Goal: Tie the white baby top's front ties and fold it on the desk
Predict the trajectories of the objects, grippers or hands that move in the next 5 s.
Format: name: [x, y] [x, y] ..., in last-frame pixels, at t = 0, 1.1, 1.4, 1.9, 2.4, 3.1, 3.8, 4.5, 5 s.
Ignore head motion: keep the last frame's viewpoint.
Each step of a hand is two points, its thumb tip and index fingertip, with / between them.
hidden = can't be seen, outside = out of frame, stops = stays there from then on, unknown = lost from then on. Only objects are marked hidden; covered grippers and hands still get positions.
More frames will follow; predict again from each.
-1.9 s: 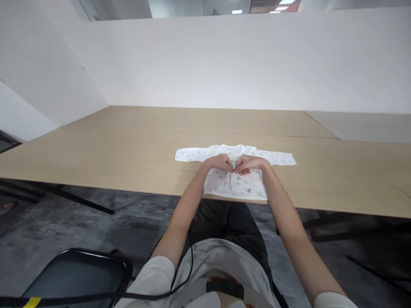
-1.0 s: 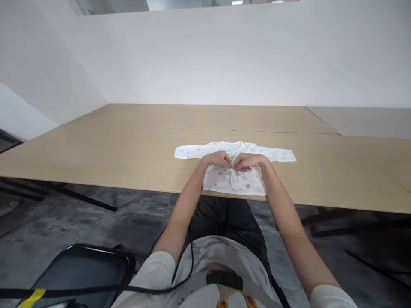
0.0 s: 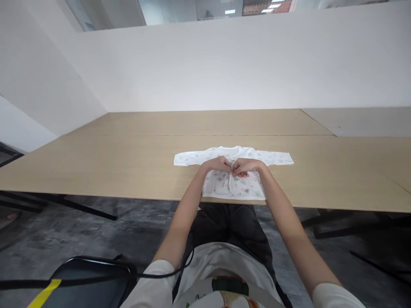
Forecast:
left hand: [233, 173]/[230, 174] [233, 171]/[230, 173] [233, 172]/[232, 173] [232, 176]/[232, 174] [231, 175]/[233, 174] [227, 156]/[229, 155] [228, 154]/[231, 154] stops
right hand: [233, 177]/[237, 177] [232, 175]/[238, 174] [234, 174]/[239, 174] [231, 172]/[237, 175] [232, 172]/[238, 174] [231, 153]/[237, 160] [231, 158]/[234, 157] stops

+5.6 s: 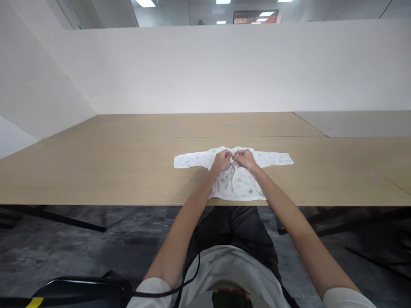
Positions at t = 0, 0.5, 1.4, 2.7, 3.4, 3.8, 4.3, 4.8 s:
left hand: [231, 154]/[233, 155] [227, 158]/[229, 160] [234, 166]/[235, 165] [232, 163]/[234, 163] [231, 164]/[232, 167] [229, 164]/[229, 167] [228, 166]/[232, 165] [231, 162]/[232, 165]
right hand: [233, 157]/[233, 158] [232, 156]/[236, 159] [238, 168]/[242, 168] [236, 164]/[236, 164] [236, 166]/[240, 167] [237, 163]/[241, 164] [235, 166]/[237, 167] [234, 164]/[235, 165]

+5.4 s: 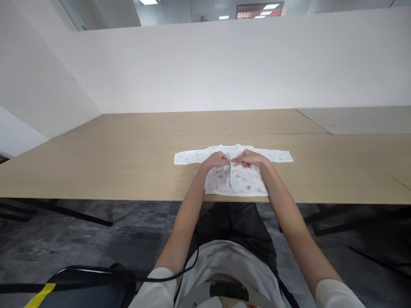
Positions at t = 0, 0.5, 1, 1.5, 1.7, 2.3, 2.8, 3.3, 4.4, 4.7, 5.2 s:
white patterned baby top: [234, 169] [235, 170] [234, 169] [233, 169] [233, 169] [233, 169] [233, 169] [233, 120] [228, 167] [226, 166] [229, 167]
left hand: [228, 164]/[230, 166] [233, 172]/[233, 172] [230, 171]/[233, 173] [230, 170]/[234, 172] [232, 169]/[232, 173] [230, 169]/[230, 171] [196, 153]/[194, 152] [186, 111]/[181, 107] [176, 169]/[173, 166] [174, 169]/[171, 166] [221, 159]/[220, 148]
right hand: [232, 163]/[238, 166] [235, 174]/[241, 175] [237, 173]/[234, 174] [235, 171]/[234, 176] [234, 171]/[235, 175] [235, 171]/[235, 175] [270, 152]/[268, 149] [292, 107]/[298, 106] [286, 155]/[283, 157] [227, 170]/[222, 169] [217, 183]/[211, 182]

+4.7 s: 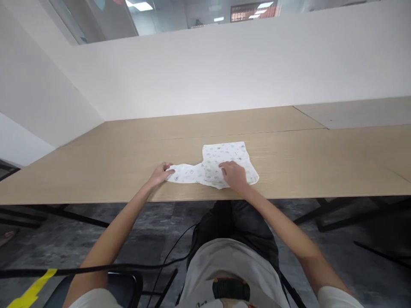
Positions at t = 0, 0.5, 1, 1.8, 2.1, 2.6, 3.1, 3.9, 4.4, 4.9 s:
left hand: [175, 170]/[172, 168] [219, 159]/[218, 148] [219, 183]/[222, 179] [205, 185]/[212, 181] [204, 184]/[210, 180] [201, 170]/[210, 165] [202, 151]/[205, 149] [201, 150]/[202, 153] [208, 156]/[207, 153] [207, 154]/[206, 152]
right hand: [226, 169]/[220, 168] [216, 183]/[211, 182] [244, 189]/[240, 189] [248, 172]/[244, 172] [260, 179]/[250, 178] [262, 168]/[255, 164] [245, 153]/[243, 149] [247, 147]/[247, 149] [243, 154]/[240, 149] [242, 153]/[241, 150]

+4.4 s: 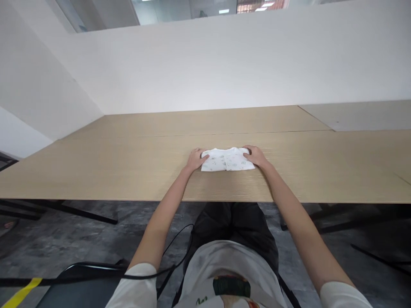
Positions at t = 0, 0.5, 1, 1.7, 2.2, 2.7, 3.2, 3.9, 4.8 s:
white patterned baby top: [227, 159] [226, 160] [231, 144] [236, 167] [235, 173] [234, 166] stops
left hand: [209, 155]/[208, 152] [208, 154]/[207, 151] [203, 134]/[202, 136] [211, 142]/[207, 139] unknown
right hand: [245, 155]/[242, 149] [244, 153]/[243, 150] [256, 127]/[259, 128] [257, 140]/[264, 140] [275, 156]/[270, 152] [243, 154]/[241, 154] [234, 165]/[233, 163] [233, 151]/[231, 150] [234, 151]/[231, 148]

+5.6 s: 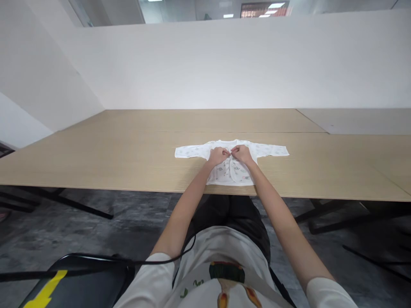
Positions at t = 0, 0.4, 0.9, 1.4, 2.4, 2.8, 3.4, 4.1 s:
left hand: [229, 154]/[229, 156] [228, 155]/[229, 157] [231, 153]/[230, 156] [235, 161]/[225, 163] [233, 164]/[231, 166] [232, 159]/[233, 159] [224, 148]/[228, 147] [228, 147]/[231, 146]
right hand: [234, 153]/[232, 152] [233, 156]/[232, 151] [233, 154]/[233, 148] [236, 151]/[237, 147] [233, 164]/[236, 165] [233, 161]/[239, 162] [228, 148]/[231, 149] [235, 148]/[231, 147]

